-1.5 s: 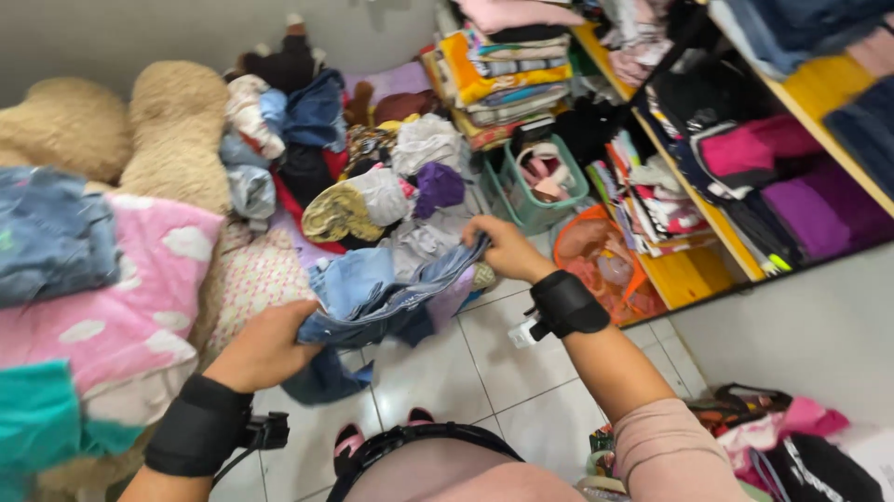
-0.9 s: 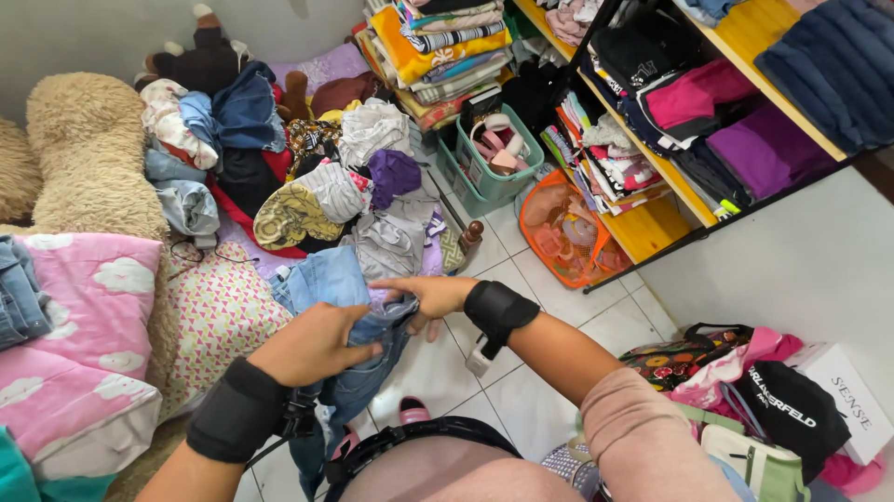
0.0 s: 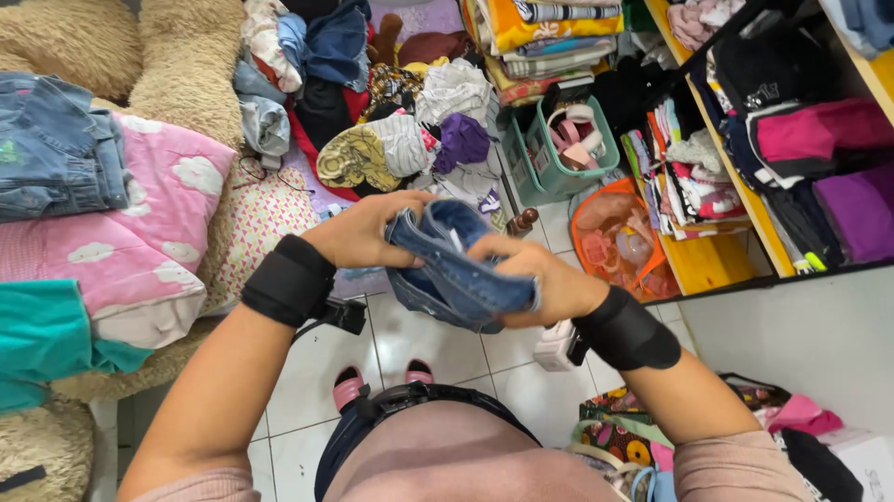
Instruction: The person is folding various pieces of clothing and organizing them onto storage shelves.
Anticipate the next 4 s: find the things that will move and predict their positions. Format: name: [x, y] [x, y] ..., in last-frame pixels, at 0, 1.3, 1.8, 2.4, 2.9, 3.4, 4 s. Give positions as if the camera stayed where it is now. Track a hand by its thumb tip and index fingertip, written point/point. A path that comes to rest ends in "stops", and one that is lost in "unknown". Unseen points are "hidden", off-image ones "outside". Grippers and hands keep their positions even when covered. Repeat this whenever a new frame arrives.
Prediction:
blue jeans: [454, 268] [171, 294] [51, 343] outside outside outside outside
left hand: [417, 264]/[429, 229] [4, 334]/outside outside outside outside outside outside
right hand: [501, 320]/[487, 299] [274, 302]/[263, 303] [196, 329]/[185, 313] [122, 295]/[114, 277] [156, 303]/[142, 256] [86, 97]/[56, 59] [57, 236]/[51, 218]

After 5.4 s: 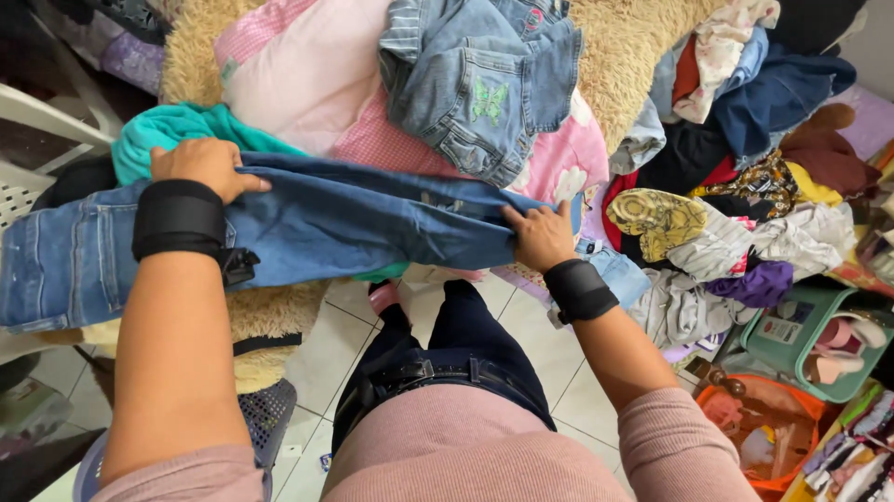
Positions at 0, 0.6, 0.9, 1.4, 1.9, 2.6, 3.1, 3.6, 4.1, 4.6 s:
blue jeans: [300, 220] [306, 221] [311, 206] [302, 157] [327, 143] [314, 148] [315, 157] [364, 152] [344, 144] [321, 147]
left hand: [268, 193]/[235, 172] [246, 185]/[231, 163] [220, 170]/[208, 160] [422, 134]/[423, 119] [462, 113]/[469, 74] [446, 109]/[443, 102] [452, 113]/[447, 101] [397, 137]/[376, 131] [291, 102]/[287, 97] [218, 115]/[226, 110]
right hand: [521, 237]/[505, 209] [551, 214]/[553, 216] [594, 192]/[599, 188] [576, 73]/[557, 73] [629, 16]/[632, 13] [615, 59]/[616, 55] [635, 91]/[609, 77] [636, 94]/[631, 82] [607, 49]/[626, 44] [433, 129]/[410, 94]

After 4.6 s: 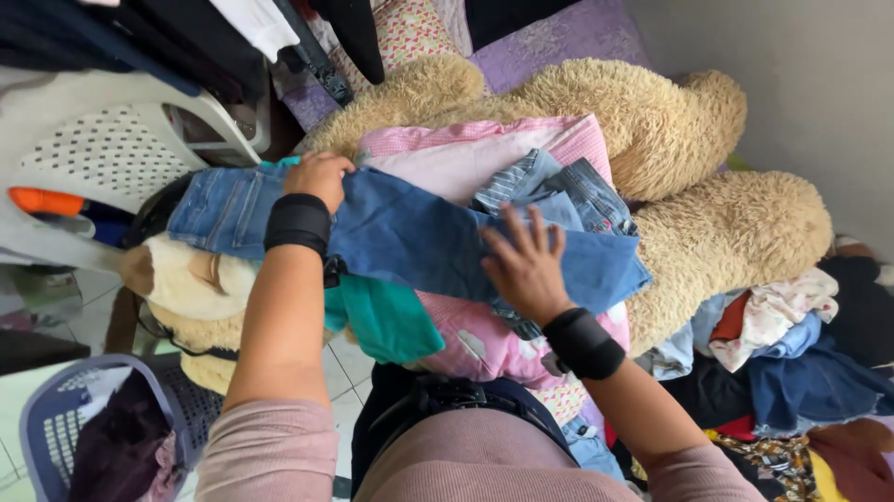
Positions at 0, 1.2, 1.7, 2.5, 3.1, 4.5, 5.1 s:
blue jeans: [398, 230] [377, 223] [398, 231] [425, 235] [386, 224] [354, 223] [301, 218]
left hand: [341, 171]/[348, 170] [372, 163]/[380, 157] [373, 202]/[374, 163] [552, 300]/[560, 246] [426, 243]/[385, 212] [441, 315]/[429, 233] [268, 238]/[303, 242]
right hand: [488, 262]/[484, 230] [358, 271]/[353, 229] [554, 257]/[576, 229] [666, 274]/[664, 273] [494, 319]/[460, 282] [493, 242]/[513, 251] [385, 251]/[397, 228]

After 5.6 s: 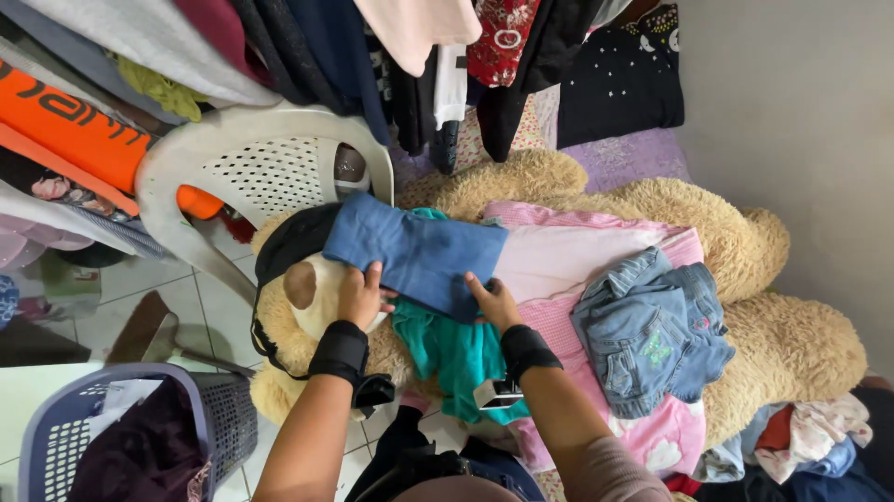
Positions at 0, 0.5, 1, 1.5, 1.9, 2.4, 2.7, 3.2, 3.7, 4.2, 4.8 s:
blue jeans: [416, 255] [452, 265] [472, 250] [532, 274] [532, 274] [522, 282] [503, 282] [598, 327] outside outside outside
left hand: [377, 263]/[374, 264] [407, 285]/[393, 311] [436, 243]/[440, 240] [460, 276]/[459, 255] [467, 319]/[461, 304] [469, 304]/[460, 303] [443, 311]/[447, 305] [518, 314]/[527, 317] outside outside outside
right hand: [468, 276]/[476, 288] [515, 299]/[511, 287] [515, 303]/[512, 287] [517, 359]/[526, 324] [548, 339]/[562, 347] [556, 317]/[548, 321] [526, 313]/[522, 301] [620, 417]/[636, 387] outside outside outside

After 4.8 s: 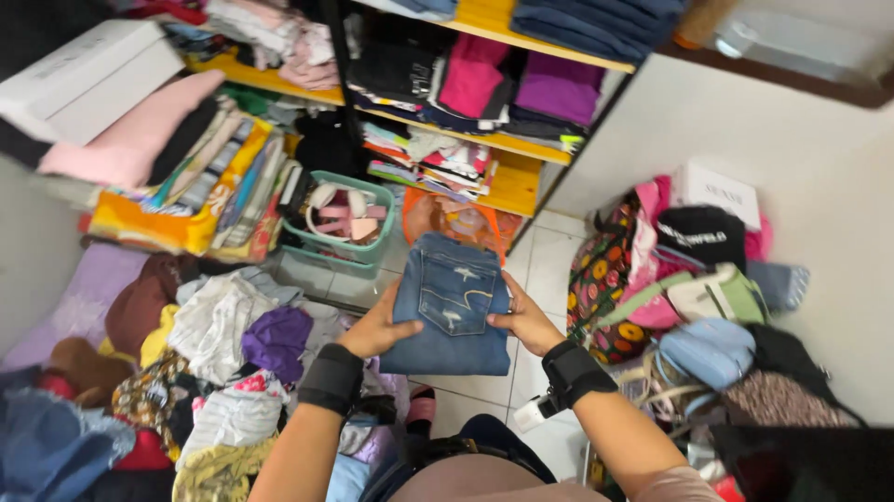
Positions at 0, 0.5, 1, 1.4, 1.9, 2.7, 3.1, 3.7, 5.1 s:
blue jeans: [450, 307] [315, 457] outside outside outside outside outside hidden outside
left hand: [419, 327]/[410, 275] outside/[364, 476] outside outside outside outside outside unknown
right hand: [490, 321]/[501, 271] [324, 411]/[338, 426] outside outside outside outside outside unknown

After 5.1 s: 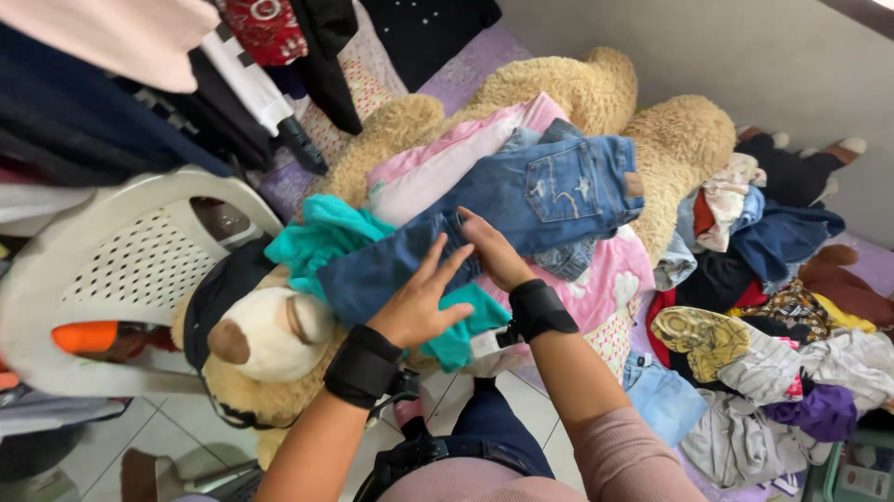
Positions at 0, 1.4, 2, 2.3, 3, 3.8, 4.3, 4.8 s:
blue jeans: [482, 212] [489, 213] [479, 215] [444, 211] [508, 201] [494, 212] [499, 194] [441, 181]
left hand: [469, 312]/[467, 247] [365, 282]/[343, 274] [345, 263]/[328, 256] [292, 250]/[289, 238] [505, 228]/[506, 185] [422, 230]/[399, 227] [458, 207]/[451, 183] [432, 269]/[444, 264]
right hand: [489, 212]/[455, 205] [492, 232]/[503, 224] [471, 238]/[472, 231] [433, 272]/[436, 223] [568, 240]/[561, 239] [572, 201]/[581, 193] [565, 188]/[540, 214] [503, 189]/[496, 182]

